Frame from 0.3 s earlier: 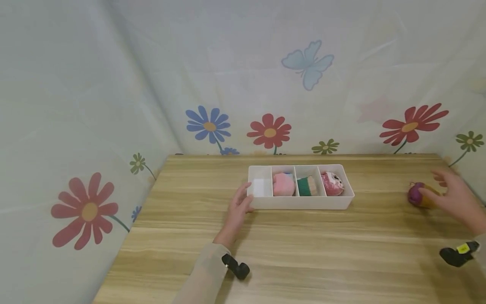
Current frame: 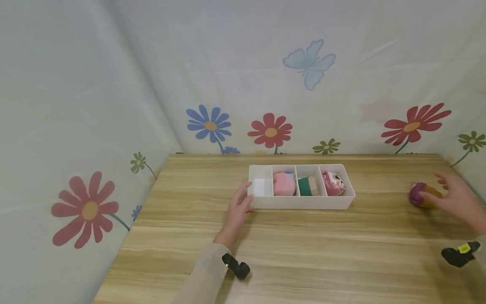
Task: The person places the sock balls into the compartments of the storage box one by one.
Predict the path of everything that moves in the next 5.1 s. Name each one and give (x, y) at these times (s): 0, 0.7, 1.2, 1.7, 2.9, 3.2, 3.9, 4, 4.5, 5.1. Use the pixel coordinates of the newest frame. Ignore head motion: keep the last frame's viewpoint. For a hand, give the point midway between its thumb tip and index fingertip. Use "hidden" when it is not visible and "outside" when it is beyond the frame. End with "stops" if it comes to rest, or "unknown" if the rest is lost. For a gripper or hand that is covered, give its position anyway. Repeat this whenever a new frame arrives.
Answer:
purple and mustard sock ball: (422, 195) (422, 192) (420, 193) (419, 195) (414, 187) (408, 185) (390, 175) (386, 173) (369, 167) (358, 162)
right hand: (418, 181) (408, 188) (406, 191) (405, 193) (398, 185) (392, 182) (372, 174) (368, 173) (353, 167) (343, 161)

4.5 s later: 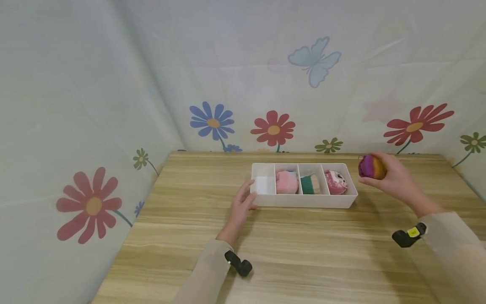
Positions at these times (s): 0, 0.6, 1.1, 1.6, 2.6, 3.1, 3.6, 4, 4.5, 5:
purple and mustard sock ball: (372, 166) (361, 161) (347, 160) (330, 161) (294, 166) (280, 171) (269, 173) (264, 174) (263, 174) (262, 180)
right hand: (356, 166) (346, 160) (332, 159) (316, 160) (281, 166) (268, 171) (258, 173) (253, 174) stops

